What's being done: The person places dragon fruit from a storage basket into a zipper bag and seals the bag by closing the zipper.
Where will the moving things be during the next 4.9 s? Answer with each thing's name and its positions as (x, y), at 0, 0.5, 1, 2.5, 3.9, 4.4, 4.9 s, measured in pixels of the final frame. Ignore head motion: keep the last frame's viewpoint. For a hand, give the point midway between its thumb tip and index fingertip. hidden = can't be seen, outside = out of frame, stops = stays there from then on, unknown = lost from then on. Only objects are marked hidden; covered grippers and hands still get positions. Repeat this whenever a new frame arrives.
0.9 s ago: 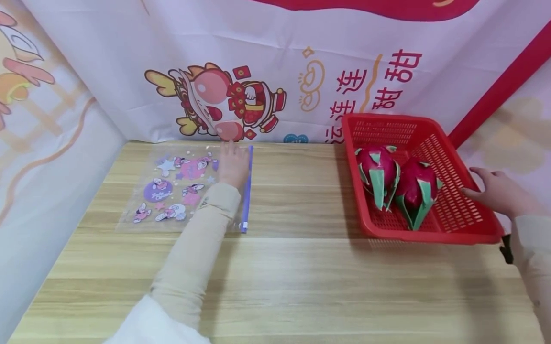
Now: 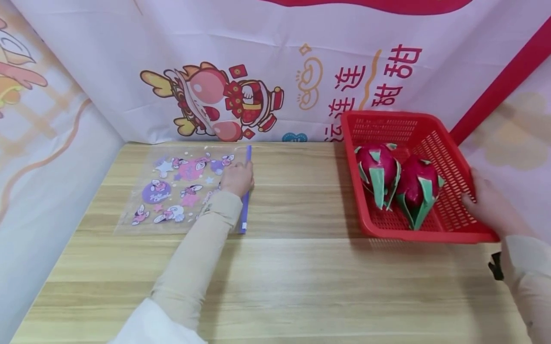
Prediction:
clear cartoon-print zipper bag: (186, 189) (186, 188) (184, 187) (191, 181) (193, 177) stops
right hand: (461, 178) (460, 179) (462, 179) (463, 179) (445, 174) (411, 179) (404, 186)

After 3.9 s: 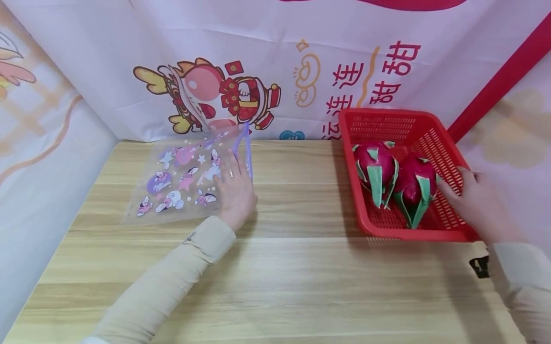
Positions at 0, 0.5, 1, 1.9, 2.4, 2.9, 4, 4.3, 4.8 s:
right hand: (443, 173) (409, 177) (402, 185) (406, 183) (407, 181) (406, 183) (404, 180) stops

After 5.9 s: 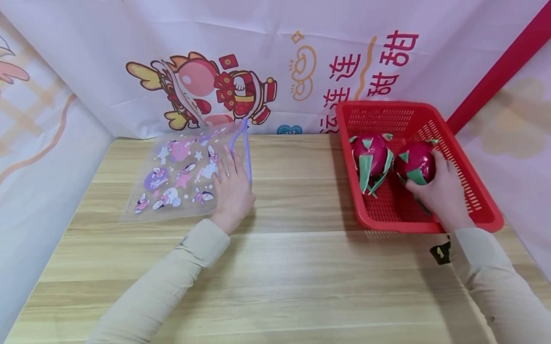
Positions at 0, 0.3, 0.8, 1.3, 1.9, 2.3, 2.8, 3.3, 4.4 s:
clear cartoon-print zipper bag: (186, 172) (186, 172) (194, 169) (194, 169) (193, 167) (193, 167) (194, 166) (197, 167) (204, 168)
dragon fruit with darker green leaves: (417, 164) (423, 159) (426, 151) (419, 143) (379, 135) (350, 138) (318, 143) (293, 152) (271, 165)
left hand: (238, 171) (237, 168) (242, 168) (242, 167) (242, 169) (241, 169) (242, 170) (244, 171) (250, 170)
right hand: (413, 163) (419, 159) (425, 157) (418, 151) (380, 146) (352, 147) (319, 153) (296, 159) (270, 172)

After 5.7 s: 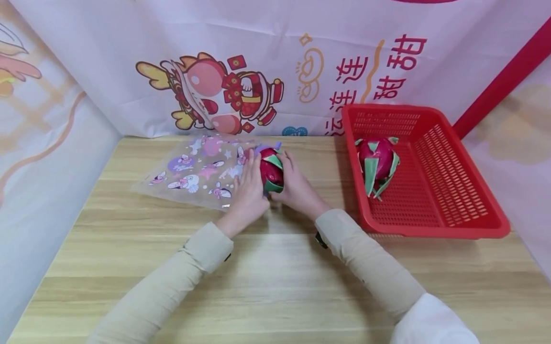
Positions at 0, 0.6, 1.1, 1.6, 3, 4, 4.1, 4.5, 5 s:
dragon fruit with darker green leaves: (267, 169) (265, 168) (260, 166) (254, 162) (247, 159) (236, 154) (236, 155) (235, 156) (232, 156)
left hand: (259, 176) (251, 168) (254, 163) (256, 163) (248, 164) unknown
right hand: (268, 173) (270, 172) (264, 170) (263, 165) (263, 160) (258, 157) (259, 156) (267, 160) (261, 165)

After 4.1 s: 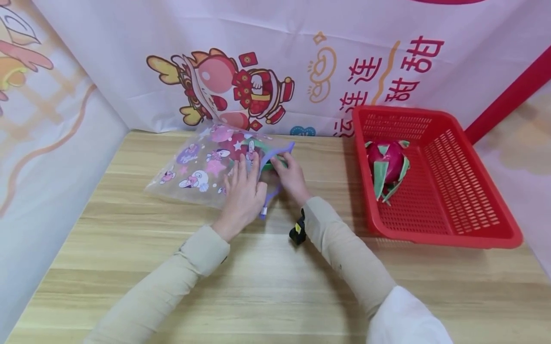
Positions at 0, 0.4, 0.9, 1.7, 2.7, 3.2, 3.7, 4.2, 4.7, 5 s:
right hand: (267, 155) (274, 159) (269, 164) (270, 156) (278, 159) (293, 149) (337, 155) (389, 160) (386, 174) (386, 178)

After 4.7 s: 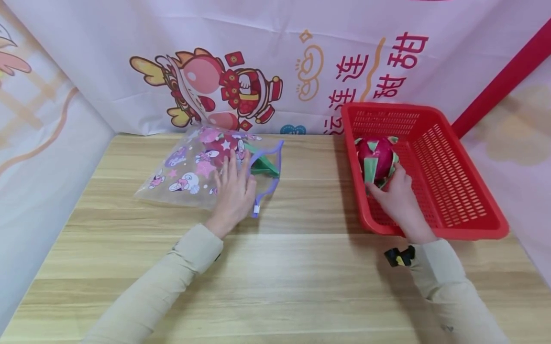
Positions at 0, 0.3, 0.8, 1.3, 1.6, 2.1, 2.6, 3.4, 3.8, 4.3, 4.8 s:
dragon fruit with pale green leaves: (375, 161) (375, 160) (377, 160) (381, 162) (382, 162) (383, 161) (383, 161) (386, 160) (388, 158) (386, 158) (397, 140)
right hand: (376, 171) (376, 175) (380, 175) (388, 177) (391, 173) (392, 168) (394, 164) (393, 165) (397, 164) (396, 164) (410, 156)

